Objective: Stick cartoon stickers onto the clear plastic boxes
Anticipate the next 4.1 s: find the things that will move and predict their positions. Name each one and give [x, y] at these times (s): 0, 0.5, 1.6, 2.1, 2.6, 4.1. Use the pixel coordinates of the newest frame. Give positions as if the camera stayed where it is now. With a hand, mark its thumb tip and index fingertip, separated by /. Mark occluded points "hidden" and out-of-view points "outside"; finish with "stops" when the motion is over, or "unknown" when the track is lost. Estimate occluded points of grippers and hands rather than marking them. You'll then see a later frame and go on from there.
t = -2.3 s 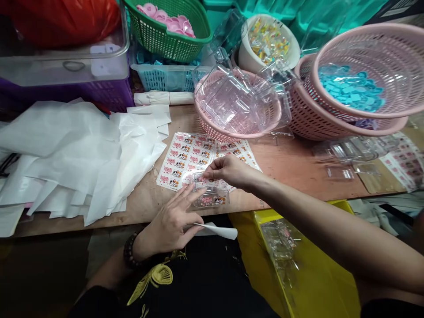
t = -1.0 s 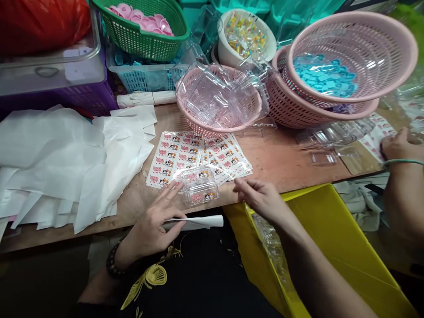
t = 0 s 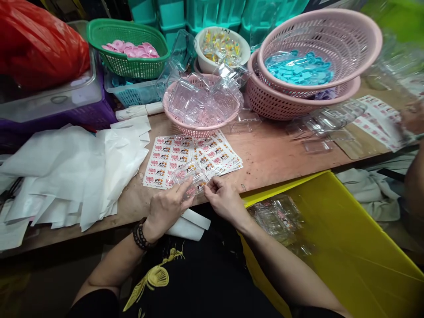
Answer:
left hand: [190, 193]/[191, 177] [190, 190]/[192, 176] [188, 190]/[192, 176] [188, 191]/[192, 176] [190, 192]/[193, 178] [192, 200]/[179, 177]
right hand: [204, 185]/[209, 194] [198, 186]/[203, 192] [200, 184]/[207, 180] [199, 189]/[200, 193] [198, 202]/[197, 204] [199, 185]/[203, 185]

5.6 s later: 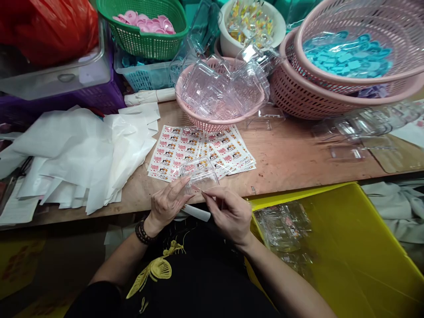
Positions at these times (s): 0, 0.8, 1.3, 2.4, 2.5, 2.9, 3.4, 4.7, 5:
clear plastic box: [199, 175] [197, 174] [197, 173] [194, 172] [194, 172] [331, 202] hidden hidden hidden
nearly empty white sticker backing sheet: [192, 213] [191, 212] [191, 212] [192, 220] [193, 221] [205, 227] [239, 227] [69, 135] [69, 135]
clear plastic box: [266, 117] [266, 117] [266, 117] [266, 117] [266, 117] [266, 117] [266, 117] [266, 117] [284, 131]
left hand: [192, 193]/[189, 176] [192, 192]/[185, 176] [190, 192]/[193, 182] [188, 194]/[179, 174] [187, 192]/[176, 171] [187, 184]/[180, 163] [227, 181]/[218, 166] [114, 152]/[63, 132] [228, 178]/[218, 153]
right hand: [206, 195]/[202, 193] [205, 182]/[210, 182] [205, 180]/[209, 181] [188, 168]/[198, 158] [187, 169]/[197, 158] [313, 195]/[333, 193] [291, 211]/[290, 196] [286, 113]/[310, 86] [279, 137]/[314, 124]

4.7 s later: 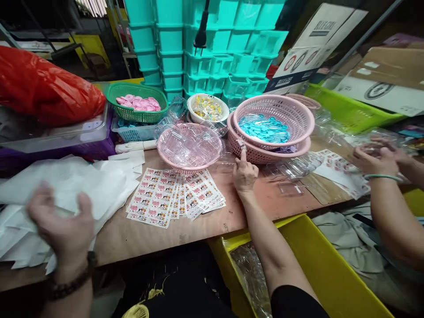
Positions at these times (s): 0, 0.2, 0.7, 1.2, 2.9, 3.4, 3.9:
clear plastic box: [227, 163] [235, 177] [172, 197] [172, 211] hidden hidden hidden
full cartoon sticker sheet: [152, 197] [152, 197] [152, 197] [152, 197] [166, 200] [169, 200] [162, 207]
left hand: [98, 196]/[57, 180] [192, 216]/[188, 194] [172, 206]/[166, 187] [160, 201]/[170, 202] [176, 214]/[166, 194] [174, 202]/[160, 183] [153, 188]/[147, 183]
right hand: [238, 162]/[247, 147] [230, 182]/[252, 172] [221, 211]/[225, 206] [172, 210]/[180, 214] [278, 266]/[299, 272] [180, 188]/[187, 179] [197, 173]/[201, 173]

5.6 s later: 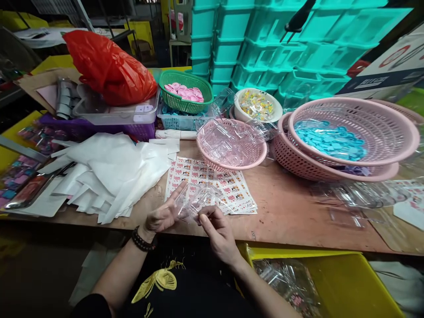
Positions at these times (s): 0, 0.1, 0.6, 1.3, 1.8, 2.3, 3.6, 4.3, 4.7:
clear plastic box: [193, 201] [190, 202] [188, 201] [156, 198] [155, 196] [183, 192] hidden hidden hidden
full cartoon sticker sheet: [192, 184] [192, 184] [192, 184] [193, 184] [199, 197] hidden [220, 238] [200, 261] [150, 255]
right hand: [202, 215]/[199, 218] [198, 217]/[195, 219] [198, 212]/[198, 217] [192, 202]/[201, 190] [197, 216]/[203, 211] unknown

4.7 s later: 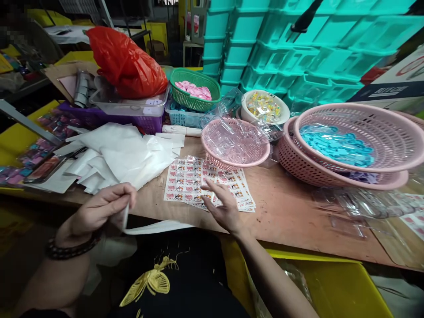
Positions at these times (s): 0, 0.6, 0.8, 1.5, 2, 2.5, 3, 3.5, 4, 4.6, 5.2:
full cartoon sticker sheet: [149, 226] [154, 230] [156, 231] [156, 227] [156, 228] stops
left hand: [135, 195]/[134, 208] [185, 199]/[187, 187] [187, 206]/[189, 189] [187, 214]/[190, 193] [186, 215]/[190, 193] [188, 215]/[190, 193] [188, 213]/[190, 193] [191, 215]/[192, 196] [189, 214]/[191, 195] [190, 218]/[192, 195] [190, 218]/[192, 195]
right hand: [206, 195]/[203, 178] [195, 211]/[194, 194] [197, 211]/[195, 194] [198, 194]/[207, 200] [198, 195]/[208, 200] [197, 197]/[206, 200] [199, 198]/[204, 203] [196, 216]/[186, 209] [196, 214]/[193, 213] [201, 196]/[209, 204] [201, 198]/[208, 205]

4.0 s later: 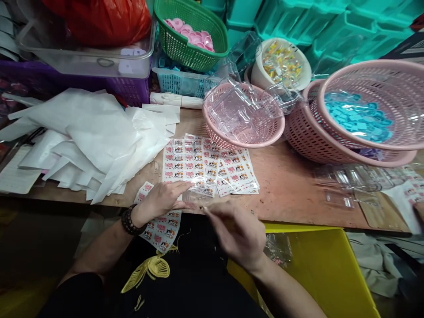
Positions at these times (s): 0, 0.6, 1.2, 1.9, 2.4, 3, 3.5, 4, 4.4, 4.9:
clear plastic box: [199, 193] [201, 192] [202, 193] [206, 196] [299, 220] hidden hidden hidden hidden hidden
full cartoon sticker sheet: [160, 223] [161, 224] [162, 224] [163, 226] [171, 225] [215, 218] [201, 194] [208, 207] [204, 200] [200, 201]
small cartoon sticker: [197, 207] [202, 196] [203, 197] [207, 200] hidden hidden hidden hidden hidden hidden
left hand: [193, 205]/[194, 183] [195, 210]/[196, 184] [196, 211]/[196, 184] [197, 212]/[197, 187] [197, 192]/[198, 181] [236, 181]/[229, 170] [202, 184]/[201, 169] [209, 199]/[203, 197] [207, 195]/[206, 188] [207, 189]/[206, 184]
right hand: [208, 216]/[205, 216] [210, 190]/[218, 195] [210, 192]/[216, 196] [206, 195]/[216, 180] [290, 222]/[307, 216] [238, 228]/[249, 192] [229, 191]/[241, 170] [217, 197]/[220, 204] [215, 190]/[219, 198] [211, 186]/[211, 185]

